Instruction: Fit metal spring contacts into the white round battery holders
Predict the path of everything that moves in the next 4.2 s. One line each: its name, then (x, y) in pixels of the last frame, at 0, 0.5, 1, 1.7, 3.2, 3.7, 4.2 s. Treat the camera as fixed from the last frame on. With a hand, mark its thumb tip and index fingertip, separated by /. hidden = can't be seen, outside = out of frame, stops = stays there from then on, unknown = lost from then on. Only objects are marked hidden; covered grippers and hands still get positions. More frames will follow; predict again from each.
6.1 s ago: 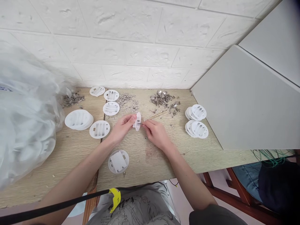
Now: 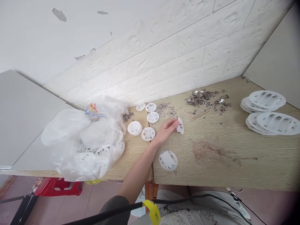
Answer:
white round battery holder: (180, 126) (180, 126) (180, 125) (174, 121) stops
left hand: (179, 121)/(183, 122) (180, 121)/(184, 122) (177, 119)/(181, 122) (169, 114)/(174, 116) (176, 117)/(176, 117) (171, 115)/(173, 117) (172, 115)/(173, 117)

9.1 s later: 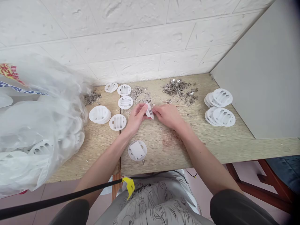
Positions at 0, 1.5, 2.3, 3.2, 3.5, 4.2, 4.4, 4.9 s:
right hand: (155, 111)/(155, 115) (154, 106)/(153, 107) (155, 110)/(153, 110) (154, 109)/(153, 109) (151, 108)/(151, 105) (147, 109)/(149, 108) (148, 108)/(149, 105) (154, 106)/(150, 105)

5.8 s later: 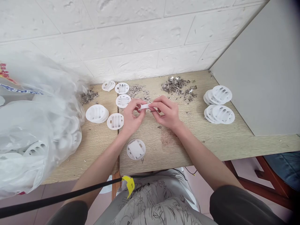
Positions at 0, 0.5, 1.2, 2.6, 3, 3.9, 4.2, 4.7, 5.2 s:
white round battery holder: (146, 107) (145, 107) (144, 111) (149, 120) (149, 119) (148, 118) (149, 120) (150, 121) (162, 105)
small metal tool: (155, 111) (154, 110) hidden (154, 109) (154, 109) (153, 108) (153, 109) (154, 109) (168, 93)
left hand: (147, 107)/(147, 105) (145, 108)/(147, 104) (146, 105)/(145, 107) (147, 114)/(147, 114) (147, 114)/(146, 114) (147, 113)/(145, 114) (146, 115)/(145, 115) (147, 115)/(145, 115) (149, 109)/(148, 113)
right hand: (152, 107)/(148, 107) (152, 106)/(147, 107) (150, 109)/(145, 109) (151, 113)/(153, 115) (151, 113)/(153, 115) (151, 113)/(153, 114) (151, 113)/(156, 113) (150, 114)/(151, 114) (164, 96)/(164, 96)

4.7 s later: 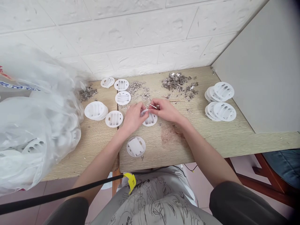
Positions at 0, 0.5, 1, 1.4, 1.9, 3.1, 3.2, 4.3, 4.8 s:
white round battery holder: (150, 118) (162, 102) (205, 85) (214, 84) (215, 87) (194, 98) stops
white round battery holder: (123, 97) (123, 97) (123, 97) (123, 97) (123, 97) (123, 97) (123, 97) (125, 99) (130, 99)
small metal tool: (154, 106) (169, 89) (224, 76) (237, 77) (234, 83) (232, 73) (223, 73) (165, 94) (163, 97)
left hand: (147, 112)/(145, 112) (149, 106)/(148, 110) (148, 111)/(149, 113) (148, 111)/(149, 113) (147, 111)/(149, 113) (148, 112)/(149, 113) (148, 112)/(149, 113) (130, 106)/(131, 101) (133, 102)/(136, 101)
right hand: (150, 111)/(151, 111) (164, 92)/(165, 93) (219, 79)/(215, 75) (229, 79)/(226, 76) (229, 84)/(227, 82) (230, 74)/(216, 78) (222, 74)/(206, 79) (163, 95)/(161, 93) (161, 98)/(160, 99)

